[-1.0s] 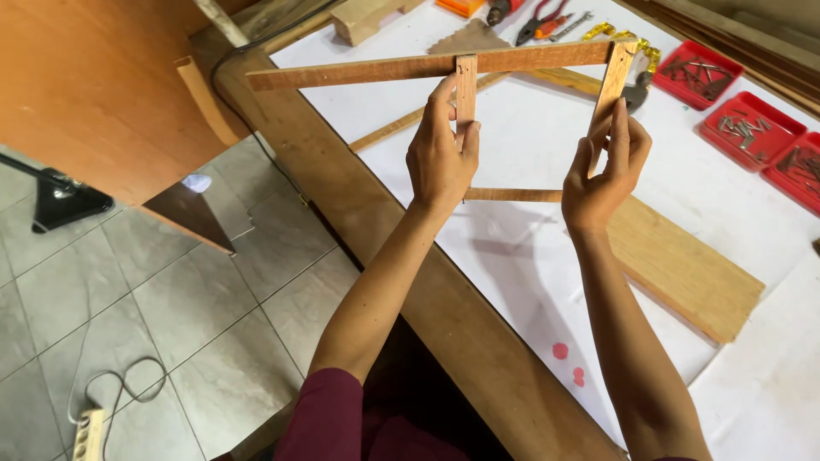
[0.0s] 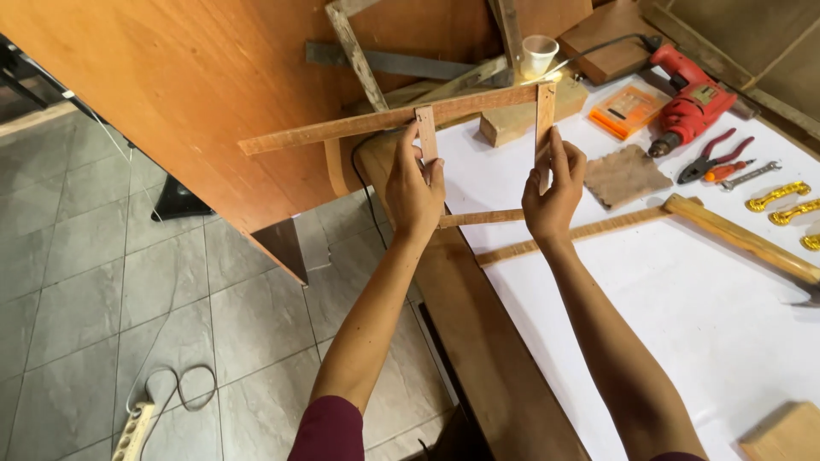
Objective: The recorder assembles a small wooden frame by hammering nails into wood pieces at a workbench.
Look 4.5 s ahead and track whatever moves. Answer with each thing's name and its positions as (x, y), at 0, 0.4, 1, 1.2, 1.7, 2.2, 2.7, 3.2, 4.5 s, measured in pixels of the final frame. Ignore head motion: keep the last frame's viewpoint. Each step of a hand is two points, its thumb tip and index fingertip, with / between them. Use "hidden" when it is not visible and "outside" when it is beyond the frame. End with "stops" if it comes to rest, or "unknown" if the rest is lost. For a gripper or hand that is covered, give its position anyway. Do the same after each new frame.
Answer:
small wooden frame with one long rail: (427, 136) (406, 85) (399, 65) (403, 65) (405, 76) (413, 89) stops
left hand: (439, 162)/(415, 125) (418, 105)/(393, 67) (411, 79)/(388, 45) (413, 78)/(392, 46) (419, 88)/(401, 60) (426, 94)/(410, 68) (432, 92)/(415, 66) (470, 115)/(462, 97) (688, 332)/(698, 312)
right hand: (542, 176)/(554, 129) (507, 112)/(517, 64) (494, 77)/(492, 32) (495, 78)/(490, 33) (495, 90)/(481, 45) (489, 109)/(482, 65) (484, 116)/(482, 77) (490, 132)/(490, 95) (678, 345)/(709, 310)

